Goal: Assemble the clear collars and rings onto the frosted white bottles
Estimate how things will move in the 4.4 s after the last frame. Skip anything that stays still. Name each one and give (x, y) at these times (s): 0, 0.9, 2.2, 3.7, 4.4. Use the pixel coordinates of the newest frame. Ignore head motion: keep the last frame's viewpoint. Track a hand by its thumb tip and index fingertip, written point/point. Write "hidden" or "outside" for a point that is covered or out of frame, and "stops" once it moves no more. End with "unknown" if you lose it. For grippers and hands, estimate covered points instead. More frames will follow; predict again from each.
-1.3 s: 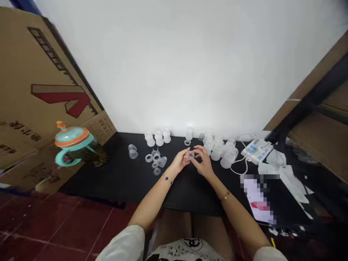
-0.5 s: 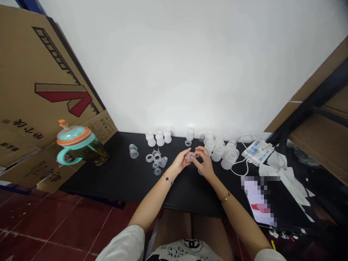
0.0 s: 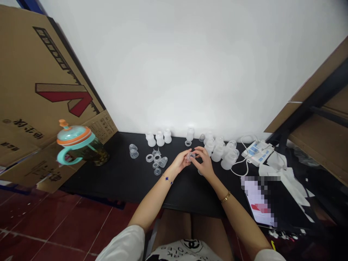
clear collar with nipple: (191, 156) (193, 154) (197, 152) stops
frosted white bottle: (160, 138) (159, 138) (182, 152) (189, 157) (191, 157)
left hand: (192, 149)/(190, 155) (165, 141)/(160, 133) (180, 141)/(184, 142) (193, 150)/(190, 147) (198, 155)/(194, 150)
right hand: (192, 157)/(191, 154) (194, 155)/(194, 151) (201, 149)/(198, 150) (205, 147)/(202, 148) (203, 148)/(202, 147)

